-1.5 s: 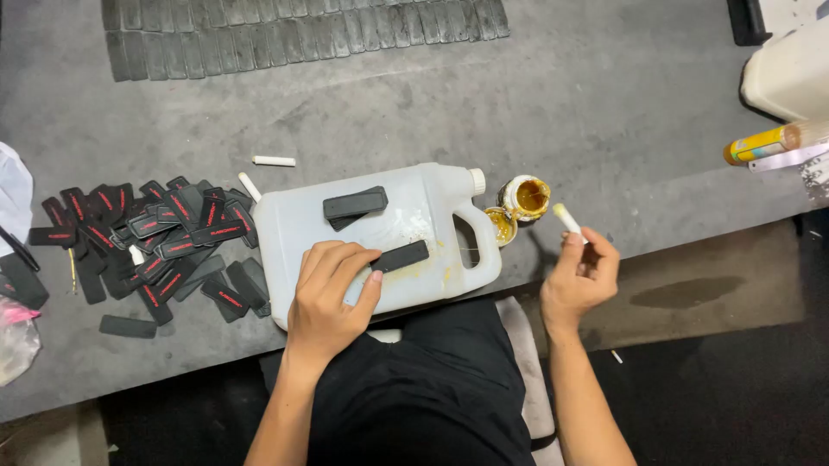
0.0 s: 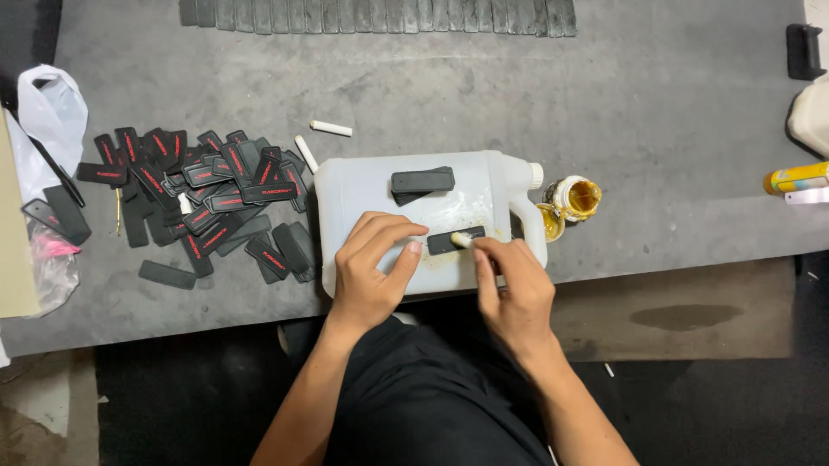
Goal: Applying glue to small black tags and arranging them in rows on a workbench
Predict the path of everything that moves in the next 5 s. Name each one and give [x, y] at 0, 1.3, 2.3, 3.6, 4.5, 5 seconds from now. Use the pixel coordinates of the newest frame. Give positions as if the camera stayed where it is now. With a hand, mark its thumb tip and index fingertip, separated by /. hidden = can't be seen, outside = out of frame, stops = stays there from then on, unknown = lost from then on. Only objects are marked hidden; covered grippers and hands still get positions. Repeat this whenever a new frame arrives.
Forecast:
white glue applicator stick: [470, 243] [448, 244] [483, 243] [482, 242] [489, 234] [494, 228]
left hand: [415, 237]/[426, 230] [398, 231]/[411, 224] [402, 232]/[415, 224] stops
right hand: [475, 248]/[471, 241] [460, 245]/[453, 243] [497, 245]/[488, 243] [496, 242]/[490, 242] [501, 236]/[492, 235] [511, 235]/[499, 232]

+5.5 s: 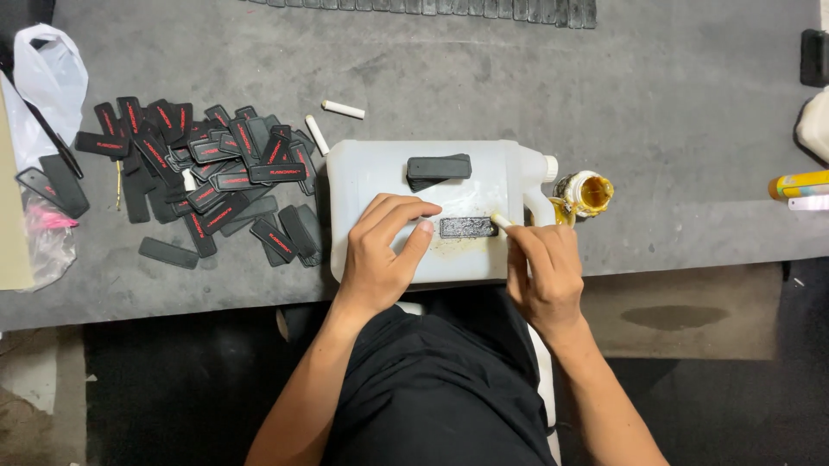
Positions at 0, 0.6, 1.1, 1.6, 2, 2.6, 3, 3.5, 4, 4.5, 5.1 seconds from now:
white glue applicator stick: [505, 224] [506, 249] [510, 229] [492, 228] [509, 219] [509, 213] [505, 227] [496, 232] [477, 235] [462, 237] [456, 239]
right hand: [520, 233]/[507, 228] [523, 259]/[511, 257] [525, 234]/[514, 231] [505, 234]/[495, 232] [519, 223]/[512, 220] [525, 219]/[511, 214] [515, 237]/[505, 237] [510, 235]/[500, 233] [491, 241]/[481, 237] [476, 239]/[466, 237] [471, 244]/[462, 242]

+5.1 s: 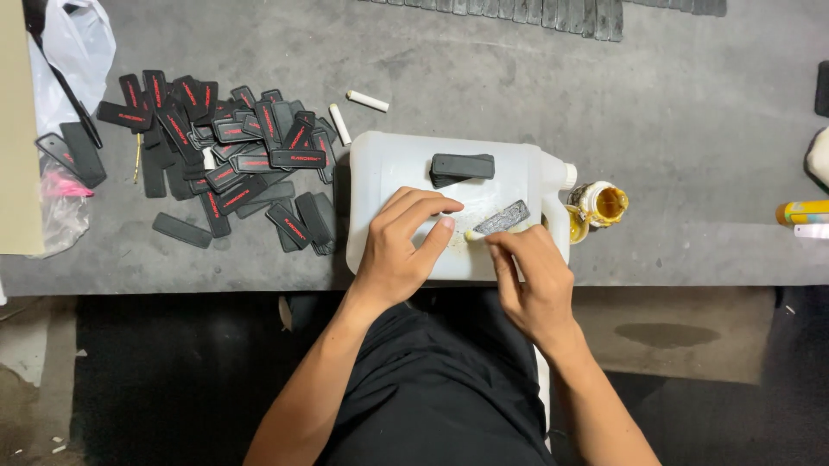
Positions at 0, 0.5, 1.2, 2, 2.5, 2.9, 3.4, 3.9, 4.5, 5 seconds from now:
white glue applicator stick: [479, 237] [493, 244] [486, 260] [588, 241] [586, 242] [615, 240] [539, 203] [538, 202] [556, 208] [556, 210]
small black tag: [501, 220] [501, 220] [499, 222] [499, 222] [499, 222] [499, 222] [499, 222] [510, 221] [524, 223] [534, 221]
left hand: [450, 215]/[462, 208] [452, 213]/[464, 207] [454, 214]/[465, 208] [459, 215]/[470, 208] [461, 215]/[472, 208] [461, 216]/[472, 209] [461, 216]/[471, 209] [460, 216]/[470, 209] [472, 229]/[476, 215] [495, 252]/[501, 234]
right hand: [494, 243]/[485, 241] [505, 251]/[494, 248] [496, 271]/[488, 265] [575, 249]/[592, 245] [576, 245]/[590, 241] [616, 254]/[620, 245] [551, 208]/[546, 201] [551, 210]/[542, 205] [576, 215]/[567, 209] [557, 225]/[559, 222]

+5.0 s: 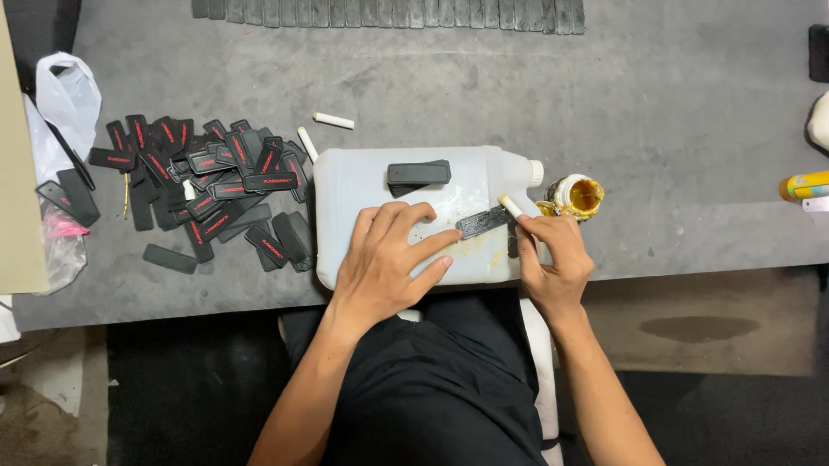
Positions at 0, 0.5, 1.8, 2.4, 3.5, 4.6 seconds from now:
white glue applicator stick: [513, 208] [519, 209] [569, 234] stops
small black tag: [483, 221] [487, 219] [487, 224] [485, 229] [475, 241] [591, 27]
left hand: [449, 256]/[455, 236] [455, 260]/[462, 235] [453, 261]/[462, 241] [456, 267]/[461, 247] [454, 287]/[467, 270] unknown
right hand: [519, 223]/[519, 220] [525, 225]/[523, 224] [565, 241]/[576, 239] [520, 244]/[522, 230] [483, 253]/[477, 254] [602, 30]/[594, 34]

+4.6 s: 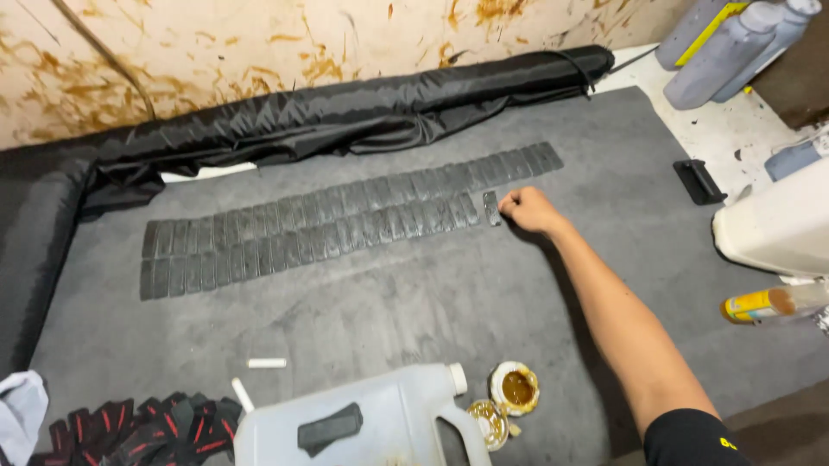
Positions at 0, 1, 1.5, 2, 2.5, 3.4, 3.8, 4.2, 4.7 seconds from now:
white glue applicator stick: [513, 428] [513, 428] [513, 428] [513, 428] [513, 428] [521, 423] [557, 430] [548, 406] [519, 391]
small black tag: [329, 426] [329, 426] [329, 426] [329, 426] [328, 423] outside stops
right hand: [502, 207]/[498, 210] [490, 206]/[491, 205] [492, 200]/[490, 208] [530, 227]/[527, 231] [566, 438]/[561, 428] [512, 428]/[520, 420] [562, 439]/[549, 415] [555, 415]/[561, 400] [515, 387]/[516, 380]

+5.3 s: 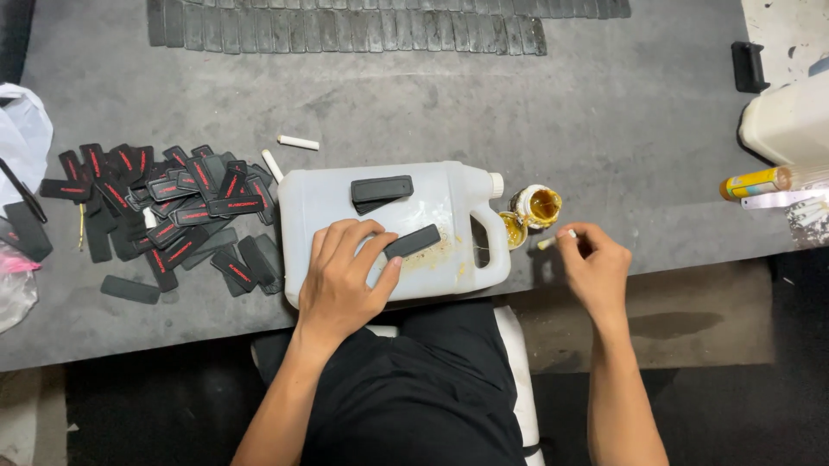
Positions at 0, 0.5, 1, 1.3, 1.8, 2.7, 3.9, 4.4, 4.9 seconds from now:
white glue applicator stick: [556, 239] [457, 254] [416, 257] [395, 260] [397, 247] [425, 236] [435, 248] [405, 254] [405, 265]
left hand: [397, 254]/[394, 238] [377, 249]/[382, 230] [373, 247]/[381, 231] [359, 242]/[373, 225] [351, 240]/[365, 220] stops
right hand: [564, 235]/[563, 234] [470, 256]/[471, 244] [425, 260]/[420, 258] [404, 266]/[401, 262] [413, 251]/[406, 247] [441, 239]/[435, 234] [449, 251]/[443, 251] [419, 256]/[412, 256] [418, 270]/[416, 269]

